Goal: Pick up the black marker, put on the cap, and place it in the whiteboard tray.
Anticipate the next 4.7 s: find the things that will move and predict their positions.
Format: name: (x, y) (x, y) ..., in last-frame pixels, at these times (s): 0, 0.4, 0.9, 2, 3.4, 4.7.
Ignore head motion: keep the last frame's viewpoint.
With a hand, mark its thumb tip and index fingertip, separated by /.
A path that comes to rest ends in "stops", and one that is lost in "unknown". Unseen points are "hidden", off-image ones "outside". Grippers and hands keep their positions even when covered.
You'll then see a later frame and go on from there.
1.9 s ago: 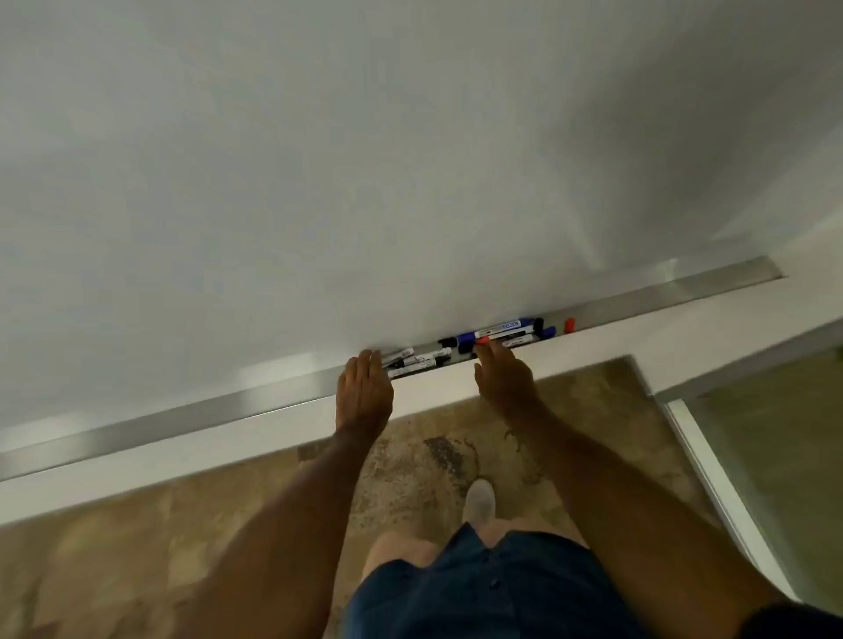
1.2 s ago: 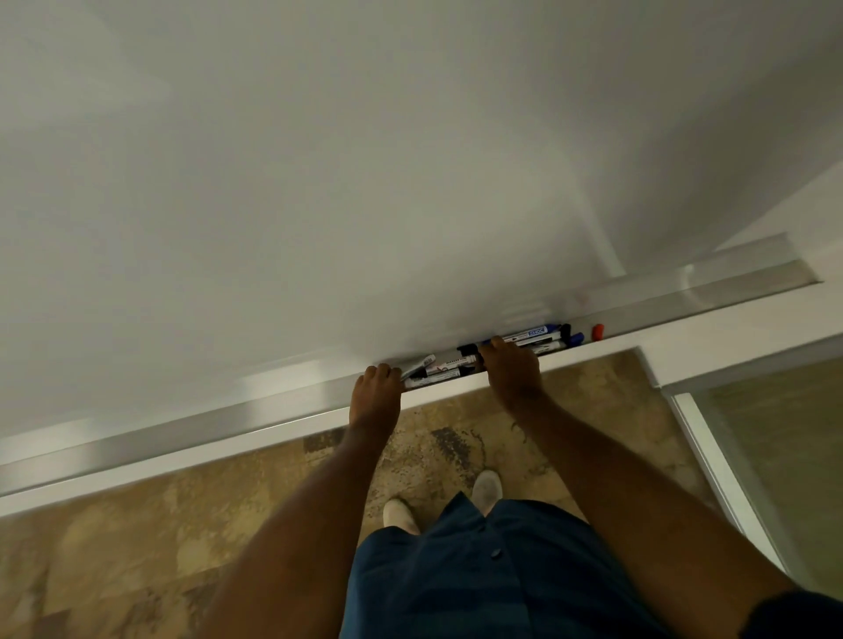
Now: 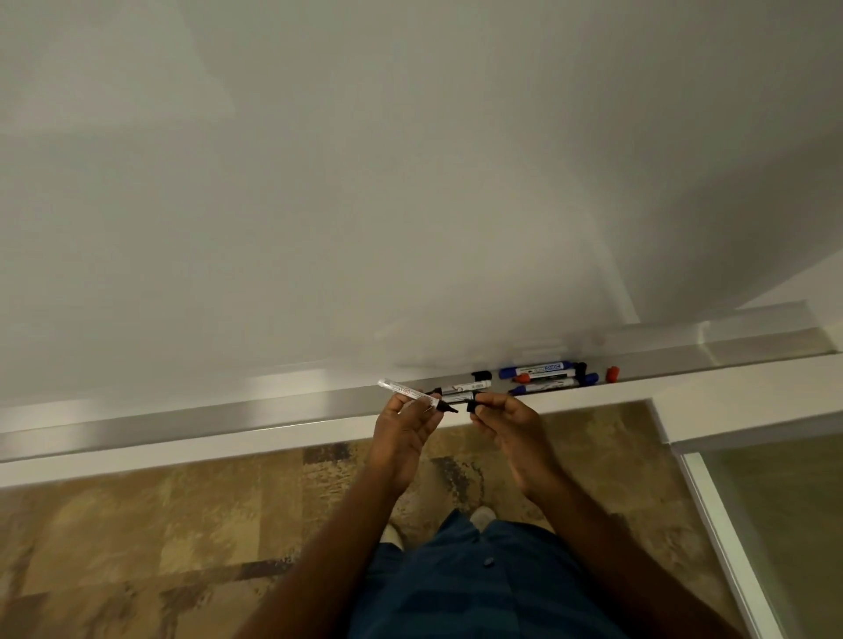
black marker with white barrel: (416, 397) (416, 404) (425, 408) (421, 406) (362, 410) (360, 403)
black marker cap: (473, 406) (458, 413) (459, 415) (456, 410) (387, 408) (387, 399)
left hand: (425, 400)/(426, 395) (423, 408)/(423, 400) (422, 402)/(404, 384) (385, 398)/(388, 398) (345, 414)/(357, 405) (432, 406)/(438, 390)
right hand: (479, 412)/(477, 400) (470, 420)/(467, 407) (467, 423)/(464, 405) (451, 415)/(449, 401) (482, 386)/(479, 382) (497, 380)/(491, 375)

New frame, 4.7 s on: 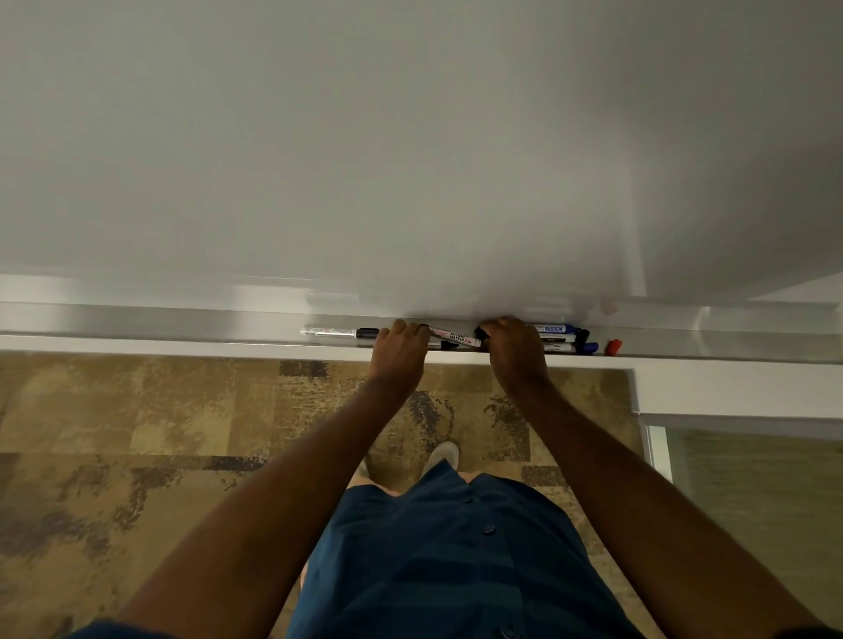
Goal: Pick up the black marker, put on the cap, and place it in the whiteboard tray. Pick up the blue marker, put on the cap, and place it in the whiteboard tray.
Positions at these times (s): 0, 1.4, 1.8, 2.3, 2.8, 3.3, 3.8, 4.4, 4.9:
black marker with white barrel: (432, 345) (412, 355) (404, 370) (399, 393) (380, 385) (345, 338) (344, 338) (325, 340) (325, 340)
black marker cap: (482, 333) (447, 354) (434, 373) (419, 399) (397, 390) (364, 343) stops
left hand: (415, 349)/(424, 333) (397, 361)/(406, 348) (389, 374)/(400, 361) (372, 400)/(388, 389) (350, 399)/(364, 383) (318, 348)/(334, 340) (312, 350)/(330, 339) (505, 360)/(510, 345) (530, 357)/(537, 338)
right hand: (490, 334)/(484, 327) (449, 360)/(444, 345) (434, 380)/(431, 363) (409, 413)/(422, 407) (384, 400)/(398, 391) (492, 383)/(489, 380) (578, 365)/(584, 351) (593, 360)/(595, 344) (592, 356)/(591, 349)

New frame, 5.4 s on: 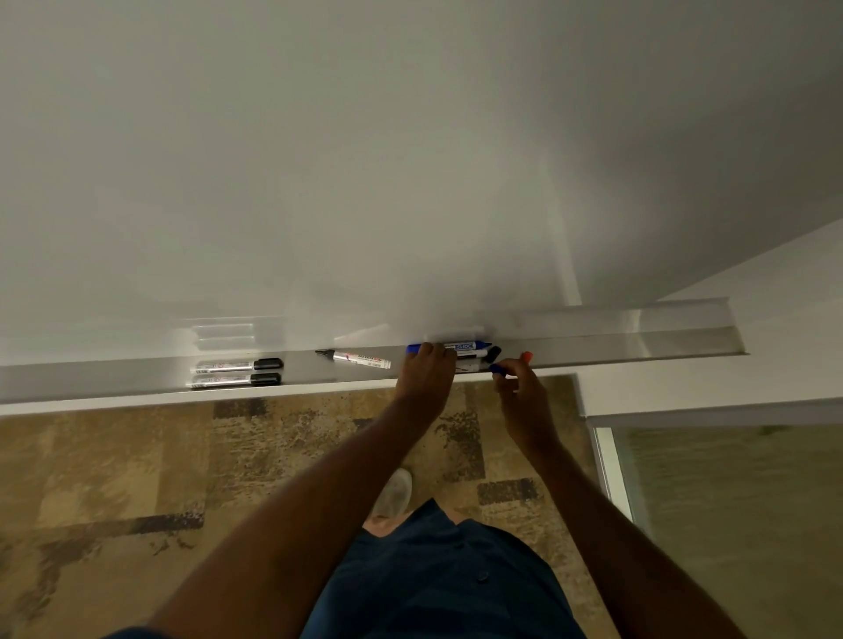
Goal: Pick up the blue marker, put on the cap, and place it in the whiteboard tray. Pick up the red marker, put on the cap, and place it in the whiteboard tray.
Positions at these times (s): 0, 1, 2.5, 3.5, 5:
blue marker with white barrel: (458, 365) (356, 400) (270, 397) (247, 371) (240, 369)
red marker with black and white barrel: (461, 353) (461, 353) (461, 353) (461, 353) (379, 364)
blue marker cap: (499, 369) (410, 408) (302, 396) (274, 369) (273, 367)
red marker cap: (526, 357) (526, 357) (526, 357) (526, 359) (442, 376)
left hand: (442, 374)/(446, 353) (359, 407)/(332, 380) (243, 403)/(249, 395) (227, 384)/(244, 368) (378, 364)/(375, 353)
right hand: (497, 372)/(497, 366) (415, 411)/(412, 400) (299, 397)/(299, 389) (523, 358)/(534, 353) (440, 382)/(438, 365)

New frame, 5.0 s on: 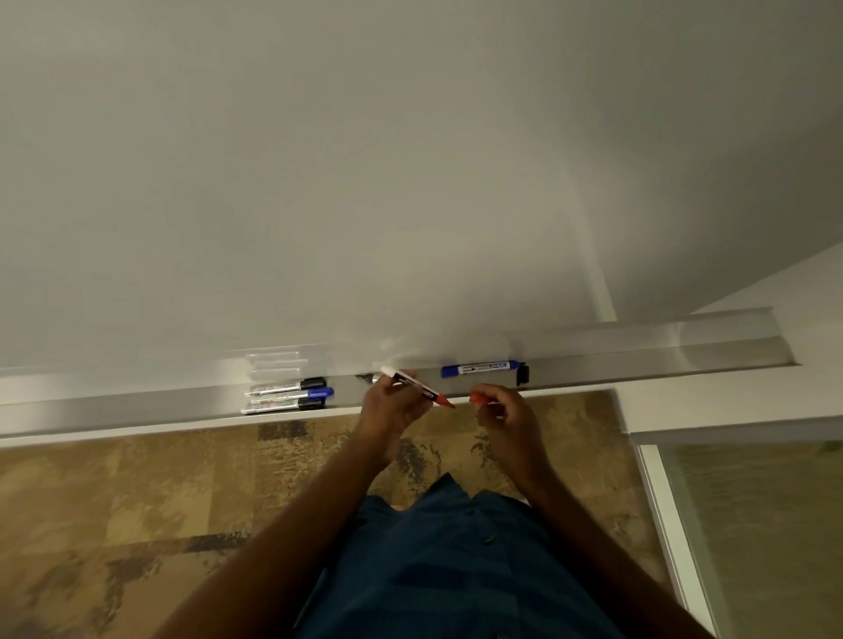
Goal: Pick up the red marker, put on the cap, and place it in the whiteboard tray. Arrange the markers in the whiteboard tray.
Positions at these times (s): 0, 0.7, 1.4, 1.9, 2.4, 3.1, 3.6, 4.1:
blue marker with white barrel: (490, 366) (490, 366) (490, 366) (490, 366) (490, 366) (490, 366) (486, 375) (481, 391)
red marker with black and white barrel: (419, 387) (330, 420) (288, 420) (286, 411) (295, 392) (291, 400) (292, 400) (307, 397)
red marker cap: (479, 398) (374, 425) (316, 426) (309, 417) (314, 394) (316, 397) (314, 398) (335, 397)
left hand: (419, 388)/(415, 378) (306, 413)/(320, 415) (260, 409)/(267, 415) (252, 402)/(262, 405) (255, 403)/(264, 390) (250, 416)/(262, 397) (283, 411)/(288, 389) (416, 393)/(422, 375)
right hand: (479, 404)/(475, 387) (366, 430)/(364, 420) (312, 432)/(312, 420) (302, 422)/(300, 411) (312, 389)/(317, 385) (476, 390)/(478, 376) (477, 382)/(472, 371) (477, 395)/(475, 383)

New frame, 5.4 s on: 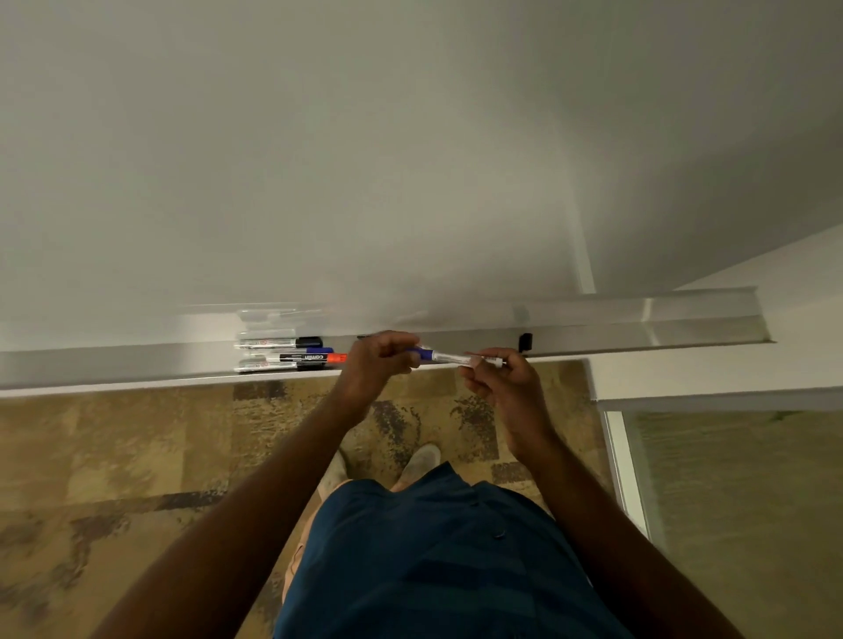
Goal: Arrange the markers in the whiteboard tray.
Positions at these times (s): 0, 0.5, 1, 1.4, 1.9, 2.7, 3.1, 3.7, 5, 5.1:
black marker with white barrel: (395, 345) (395, 345) (395, 345) (395, 345) (395, 345) (401, 355) (355, 345) (292, 382) (243, 404) (249, 402)
blue marker with white barrel: (464, 358) (342, 380) (300, 341) (290, 349) stops
black marker cap: (526, 343) (526, 343) (526, 343) (526, 343) (522, 343) (515, 344) (461, 364) (334, 385) (288, 418) (289, 416)
blue marker cap: (420, 353) (320, 366) (266, 337) (258, 343) (249, 349) stops
left hand: (413, 358)/(415, 342) (299, 357)/(314, 362) (229, 348)/(235, 339) (257, 364)/(266, 351) (373, 357)/(388, 344) (392, 353)/(399, 346) (349, 350)/(347, 342) (267, 379)/(267, 363) (208, 376)/(225, 370) (217, 377)/(232, 369)
right hand: (476, 362)/(477, 357) (345, 402)/(346, 371) (309, 349)/(309, 346) (313, 353)/(304, 339) (500, 358)/(499, 345) (523, 344)/(523, 342) (450, 373)/(451, 358) (332, 393)/(329, 376) (282, 410)/(266, 414) (285, 403)/(268, 407)

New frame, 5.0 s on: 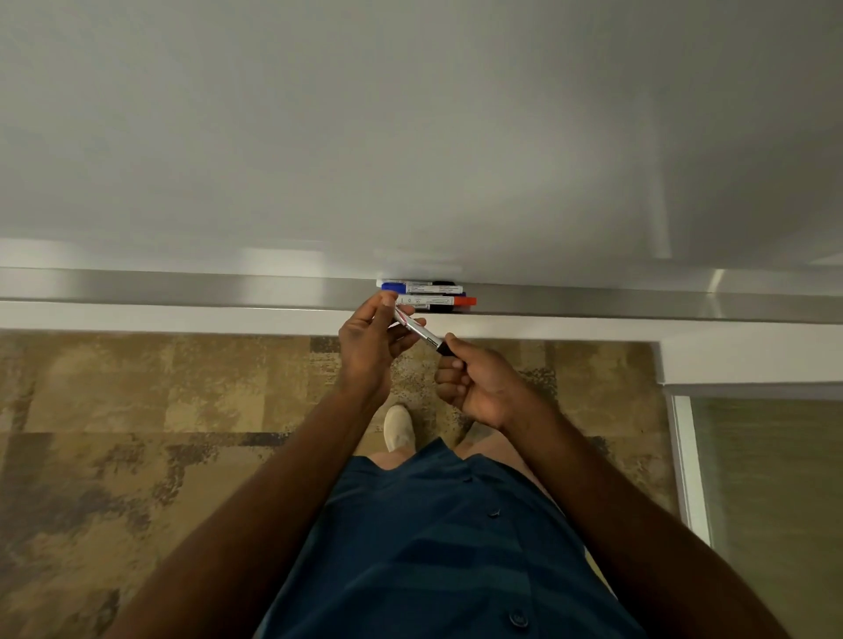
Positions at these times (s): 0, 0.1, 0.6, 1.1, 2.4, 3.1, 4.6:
black marker with white barrel: (416, 306) (416, 306) (416, 306) hidden hidden (422, 304) (549, 305)
black marker with white barrel: (419, 329) (424, 328) (524, 297) (559, 298) (570, 291) stops
blue marker with white barrel: (425, 289) (425, 289) (425, 289) (425, 289) (439, 298) (420, 289) (442, 301)
red marker with black and white barrel: (432, 300) (432, 300) (432, 300) (432, 300) (438, 294) (416, 284) hidden
black marker cap: (441, 308) (441, 308) (441, 308) (441, 308) (441, 308) (441, 306) (517, 304)
black marker cap: (447, 349) (450, 347) (536, 276) (529, 297) stops
red marker cap: (465, 302) (465, 302) (465, 302) (465, 302) (472, 295) (436, 280) (466, 296)
left hand: (389, 300)/(402, 297) (393, 303)/(404, 297) (453, 331)/(455, 330) (420, 308)/(426, 293) (413, 314)/(425, 297) (395, 305)/(409, 281) (427, 307)/(433, 293)
right hand: (448, 340)/(429, 343) (452, 333)/(433, 336) (517, 298)/(513, 296) (552, 306)/(547, 300) (478, 319)/(475, 302) (445, 319)/(441, 299) (535, 312)/(529, 296)

